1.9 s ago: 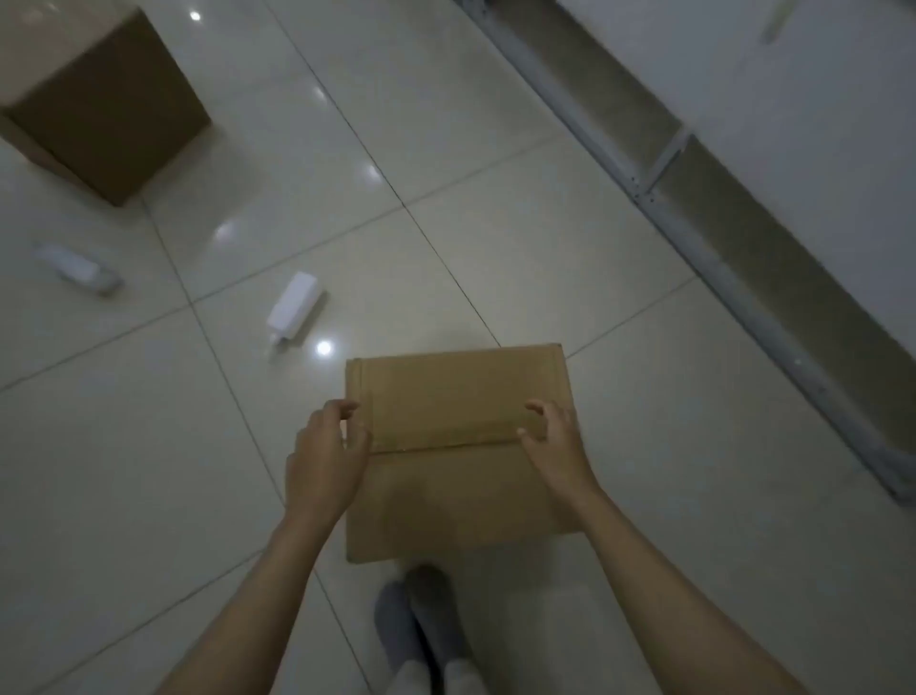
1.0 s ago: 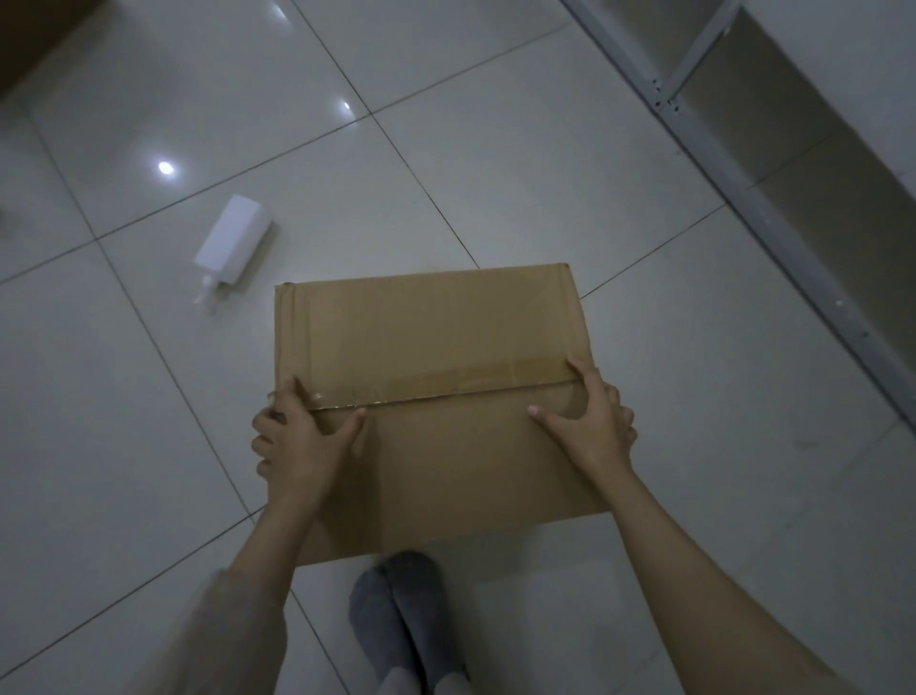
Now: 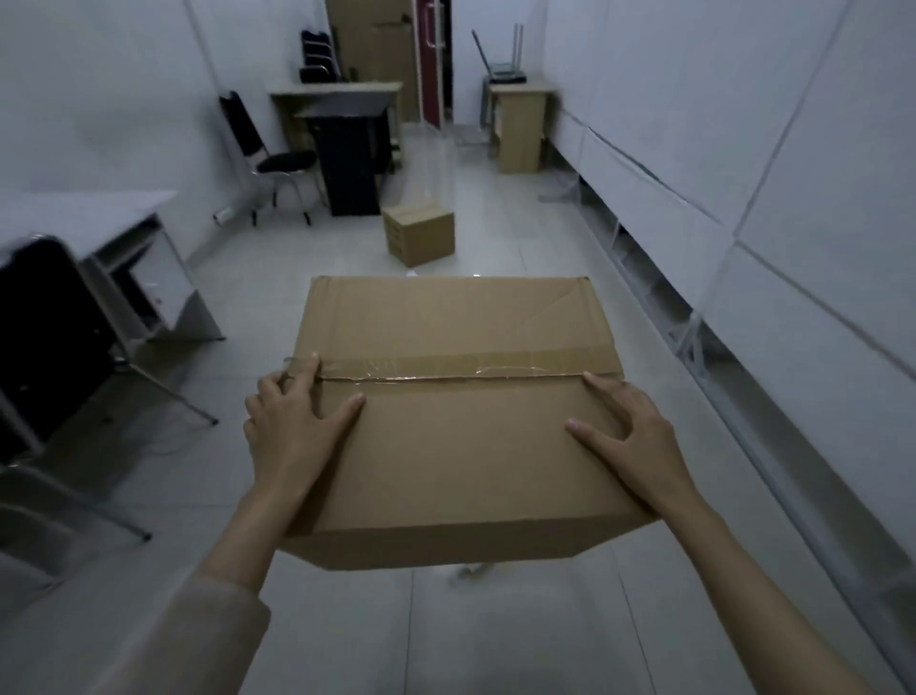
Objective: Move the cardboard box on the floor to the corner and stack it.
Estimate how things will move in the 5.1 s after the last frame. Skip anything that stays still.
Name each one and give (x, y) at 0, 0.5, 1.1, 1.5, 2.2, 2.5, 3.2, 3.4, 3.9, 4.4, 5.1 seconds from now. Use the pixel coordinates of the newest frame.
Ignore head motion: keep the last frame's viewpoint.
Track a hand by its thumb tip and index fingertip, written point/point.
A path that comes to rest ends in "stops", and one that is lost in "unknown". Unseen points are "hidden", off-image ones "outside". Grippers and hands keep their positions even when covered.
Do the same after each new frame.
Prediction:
cardboard box with brown tape: (461, 416) (224, 241) (245, 170) (263, 142) (248, 125) (248, 120) (203, 114) (178, 119) (152, 167) (167, 245) (165, 263)
left hand: (350, 382)/(299, 343) (127, 239)/(73, 212) (175, 168)/(145, 153) (209, 141)/(184, 128) (212, 130)/(194, 122) (217, 126)/(199, 121) (173, 125)/(156, 123) (149, 132)/(133, 131) (136, 178)/(118, 183) (159, 257)/(140, 259) (161, 277)/(140, 281)
right hand: (561, 413)/(578, 363) (325, 239)/(339, 205) (311, 170)/(318, 151) (318, 141)/(322, 126) (289, 125)/(291, 118) (284, 120)/(284, 113) (230, 112)/(226, 107) (204, 118)/(200, 113) (180, 165)/(173, 162) (191, 238)/(183, 236) (189, 253)/(181, 253)

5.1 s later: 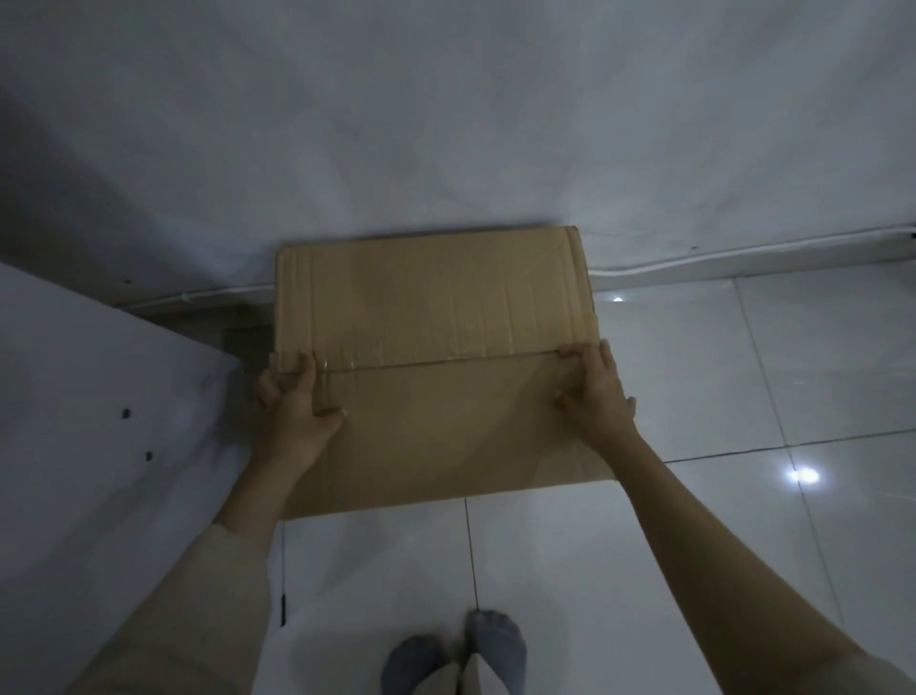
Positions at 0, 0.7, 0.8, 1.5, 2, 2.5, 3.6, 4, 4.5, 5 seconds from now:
cardboard box with brown tape: (437, 368) (594, 482) stops
left hand: (344, 408)/(302, 349) (750, 279)/(724, 206) unknown
right hand: (566, 396)/(562, 354) outside unknown

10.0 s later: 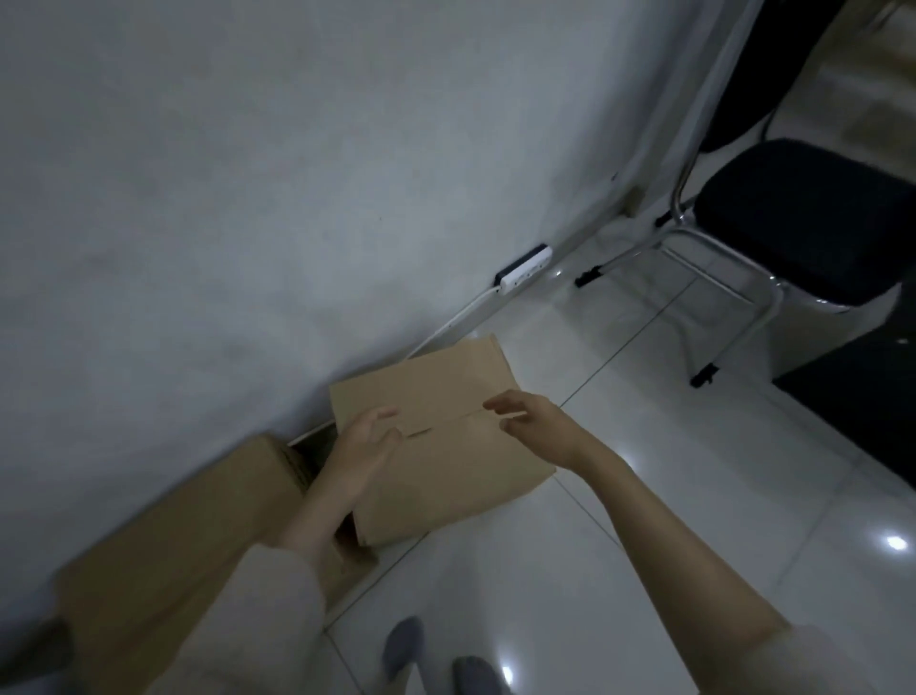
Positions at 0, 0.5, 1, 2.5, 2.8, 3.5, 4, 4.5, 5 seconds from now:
left hand: (397, 425)/(401, 405) (655, 528)/(691, 450) unknown
right hand: (503, 420)/(483, 406) outside/(894, 553) unknown

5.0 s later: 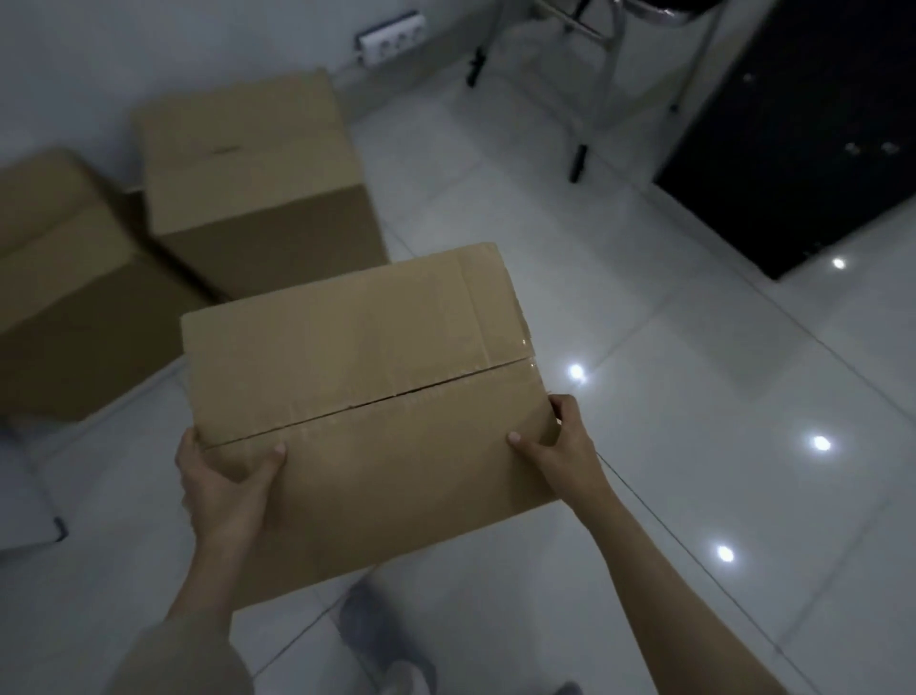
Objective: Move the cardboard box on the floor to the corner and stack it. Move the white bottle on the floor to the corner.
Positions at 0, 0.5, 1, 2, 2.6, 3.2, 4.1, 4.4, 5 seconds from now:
cardboard box with printed side: (369, 418) (190, 387) (170, 400) (214, 380) stops
white pump bottle: outside outside outside outside outside outside outside outside (426, 493)
left hand: (280, 443)/(193, 424) (87, 443)/outside (155, 447)/(121, 442) (389, 422)/(412, 408) outside outside outside outside (341, 490)/(358, 457)
right hand: (508, 432)/(538, 398) (299, 351)/(317, 323) (288, 363)/(281, 328) (530, 494)/(519, 467) outside outside outside outside (371, 512)/(467, 484)

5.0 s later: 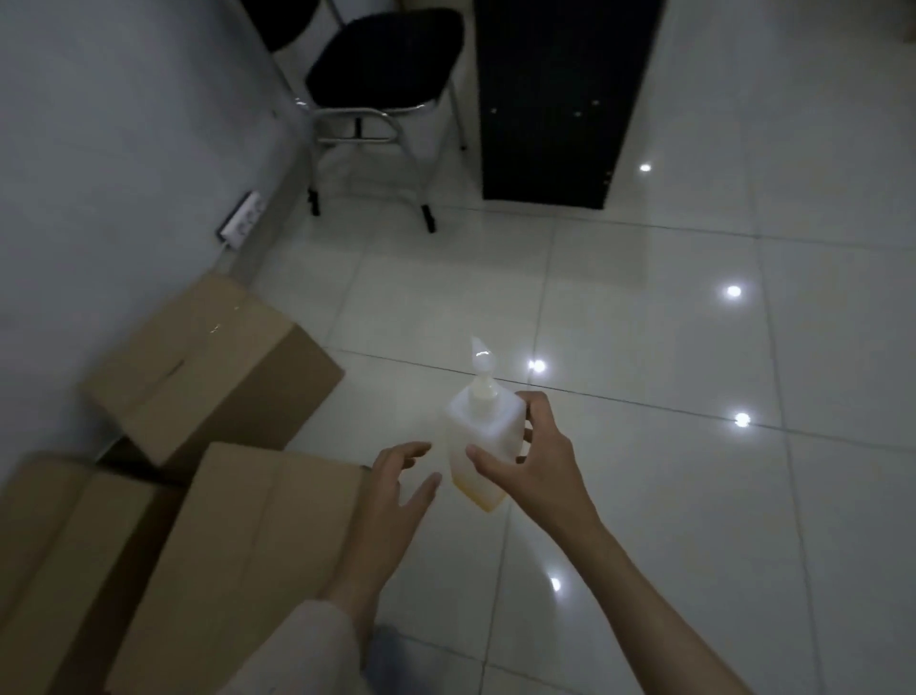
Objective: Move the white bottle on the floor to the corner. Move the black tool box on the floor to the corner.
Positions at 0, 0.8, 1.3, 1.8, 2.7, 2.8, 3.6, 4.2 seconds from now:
white pump bottle: (485, 437) (305, 408) (332, 419) (343, 424) stops
left hand: (440, 471)/(437, 441) (237, 447)/(235, 437) (254, 446)/(260, 441) (253, 445)/(261, 446) (517, 514)/(519, 501) (588, 571)/(584, 553) outside outside
right hand: (465, 452)/(501, 408) (288, 423)/(299, 395) (321, 430)/(328, 407) (335, 429)/(342, 400) (621, 606)/(629, 587) outside/(718, 681) outside outside

